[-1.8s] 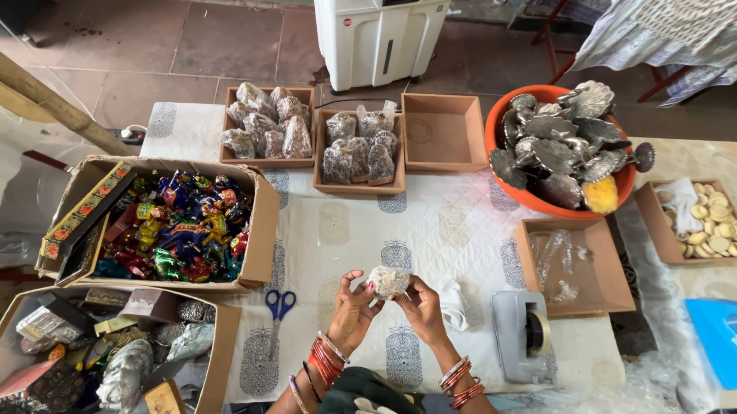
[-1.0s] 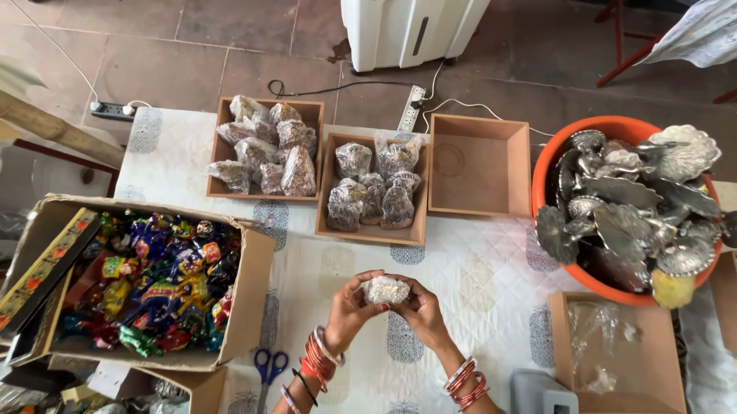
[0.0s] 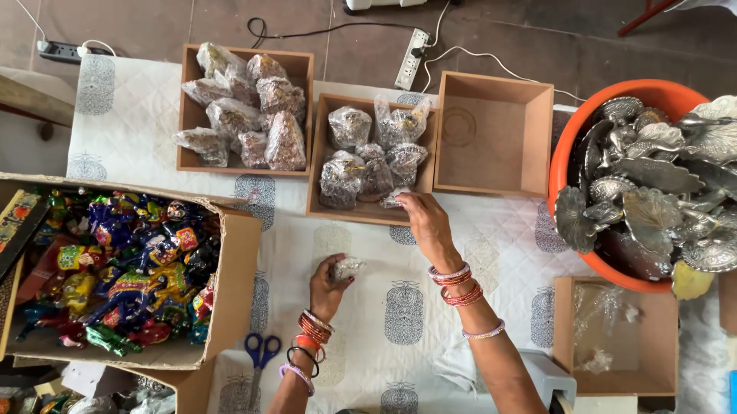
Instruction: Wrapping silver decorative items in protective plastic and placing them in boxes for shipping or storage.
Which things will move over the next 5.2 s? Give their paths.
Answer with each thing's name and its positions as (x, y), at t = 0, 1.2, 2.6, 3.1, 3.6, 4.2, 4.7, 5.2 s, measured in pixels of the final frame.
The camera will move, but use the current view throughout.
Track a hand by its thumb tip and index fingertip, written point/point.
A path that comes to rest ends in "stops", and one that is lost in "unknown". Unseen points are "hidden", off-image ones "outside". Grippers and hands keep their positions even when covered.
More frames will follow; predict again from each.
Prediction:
small rounded plastic-wrapped ornament: (346, 268) (388, 265) (356, 291) (345, 292) (347, 279) (383, 197) (376, 191) hidden
flat tapered plastic-wrapped silver ornament: (396, 199) (395, 213) (395, 213) (396, 217) (391, 209) (451, 263) (439, 265) (440, 274)
dark plastic-wrapped silver figurine: (375, 176) (375, 186) (391, 182) (402, 177) stops
left hand: (351, 280)/(344, 258) (379, 276)/(386, 231) (351, 304)/(351, 283) (343, 305)/(343, 280) (347, 292)/(343, 264) (372, 204)/(366, 182) (356, 205)/(356, 187) (367, 202)/(373, 165)
right hand: (409, 206)/(399, 195) (379, 178)/(373, 166) (401, 191)/(399, 157) (387, 240)/(388, 195) (405, 219)/(392, 203) (466, 275)/(466, 262) (452, 278)/(449, 263) (453, 287)/(448, 273)

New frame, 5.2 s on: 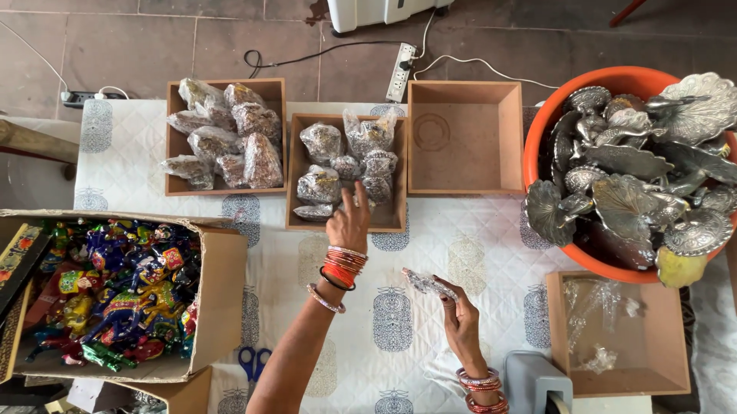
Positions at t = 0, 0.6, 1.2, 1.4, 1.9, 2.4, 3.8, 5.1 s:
flat tapered plastic-wrapped silver ornament: (428, 284) (421, 283) (424, 287) (432, 301) (406, 356) outside outside (428, 413)
left hand: (352, 218)/(353, 181) (352, 208)/(353, 202) (404, 254)/(401, 229) (424, 339)/(416, 289) (410, 388)/(416, 359) outside/(432, 394) outside outside/(429, 376)
right hand: (443, 296)/(439, 282) (434, 294)/(429, 280) (440, 297)/(433, 286) (437, 306)/(428, 293) (449, 377)/(441, 356) outside outside outside

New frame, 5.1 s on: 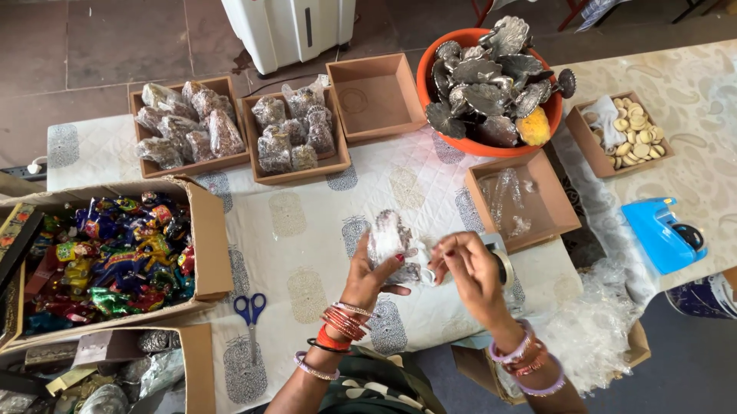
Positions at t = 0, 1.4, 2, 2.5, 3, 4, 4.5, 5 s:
flat tapered plastic-wrapped silver ornament: (393, 246) (400, 251) (396, 247) (388, 241) (387, 243) (377, 252) (379, 265) (377, 267)
left hand: (397, 258)/(389, 229) (415, 281)/(415, 245) (412, 280)/(410, 241) (395, 280)/(398, 228) (408, 286)/(362, 219) (367, 253)/(367, 237) (370, 252)/(375, 276) (380, 251)/(389, 257)
right hand: (447, 253)/(444, 249) (426, 266)/(424, 254) (426, 285)/(405, 268) (401, 294)/(403, 258) (392, 291)/(399, 255) (385, 298)/(389, 270) (395, 264)/(391, 244) (395, 265)/(396, 253)

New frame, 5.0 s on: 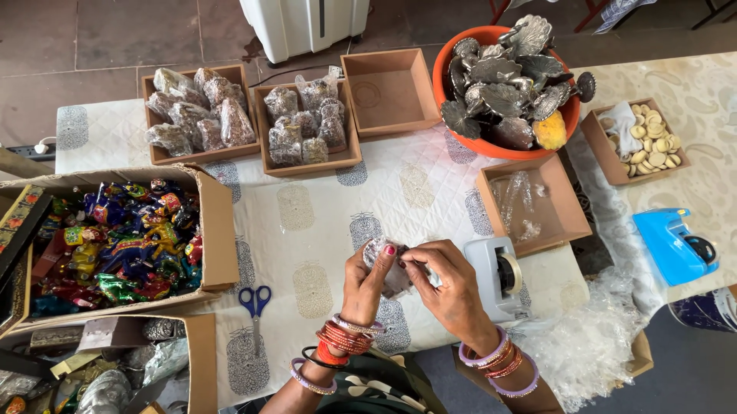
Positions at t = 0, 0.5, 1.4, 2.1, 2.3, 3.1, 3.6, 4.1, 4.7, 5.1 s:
flat tapered plastic-wrapped silver ornament: (387, 266) (390, 266) (386, 258) (389, 263) (391, 264) (405, 269) (397, 263) (393, 259) (398, 249) (399, 246)
left hand: (390, 250)/(398, 256) (391, 248)/(395, 253) (377, 237)/(376, 258) (393, 241)/(388, 254) (397, 240)/(382, 266) (412, 244)/(396, 266) (393, 238)/(383, 266) (382, 237)/(396, 247) (396, 271)/(385, 235) (395, 269)/(390, 231)
right hand: (405, 265)/(408, 252) (411, 261)/(409, 252) (416, 262)/(416, 258) (406, 261)/(407, 253) (405, 265)/(408, 258) (423, 271)/(426, 265) (422, 264)/(425, 235) (410, 271)/(407, 257) (422, 264)/(417, 257) (406, 279)/(401, 268)

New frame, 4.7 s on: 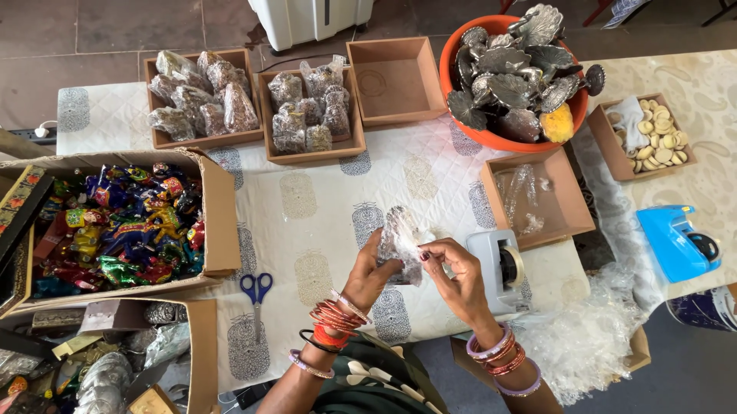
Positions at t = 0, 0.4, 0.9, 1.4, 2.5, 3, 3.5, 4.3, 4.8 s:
flat tapered plastic-wrapped silver ornament: (402, 244) (403, 240) (404, 239) (397, 237) (405, 246) (403, 243) (404, 248) (411, 257) (404, 246)
left hand: (399, 265)/(388, 230) (398, 263)/(393, 226) (403, 259)/(410, 230) (392, 261)/(398, 218) (404, 277)/(405, 241) (402, 274)/(398, 237) (399, 276)/(406, 239) (403, 285)/(419, 245) (403, 275)/(412, 240)
right hand: (425, 258)/(421, 251) (409, 273)/(405, 262) (404, 291)/(405, 272) (421, 286)/(426, 265) (412, 276)/(421, 244) (424, 262)/(425, 242) (426, 254)/(422, 243) (434, 258)/(434, 258) (420, 280)/(423, 260)

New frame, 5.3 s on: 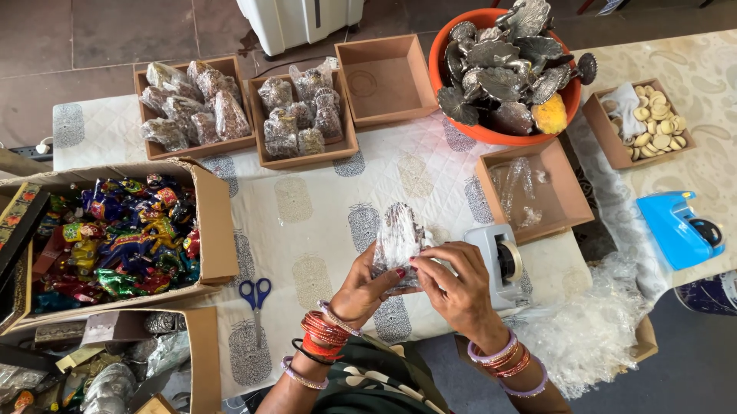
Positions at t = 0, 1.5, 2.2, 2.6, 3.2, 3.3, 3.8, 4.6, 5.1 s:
flat tapered plastic-wrapped silver ornament: (400, 245) (394, 240) (400, 244) (406, 246) (404, 241) (403, 241) (404, 240) (376, 232) (399, 240)
left hand: (400, 272)/(404, 233) (397, 260)/(391, 224) (393, 257)/(400, 226) (398, 257)/(407, 231) (395, 255)/(407, 234) (389, 252)/(404, 233) (384, 248)/(406, 235) (377, 258)/(381, 231) (398, 266)/(401, 237)
right hand: (419, 268)/(416, 258) (429, 274)/(425, 255) (413, 287)/(416, 263) (414, 302)/(431, 265) (408, 288)/(401, 280) (409, 284)/(401, 281) (414, 276)/(408, 274) (522, 288)/(537, 280) (519, 289)/(516, 284)

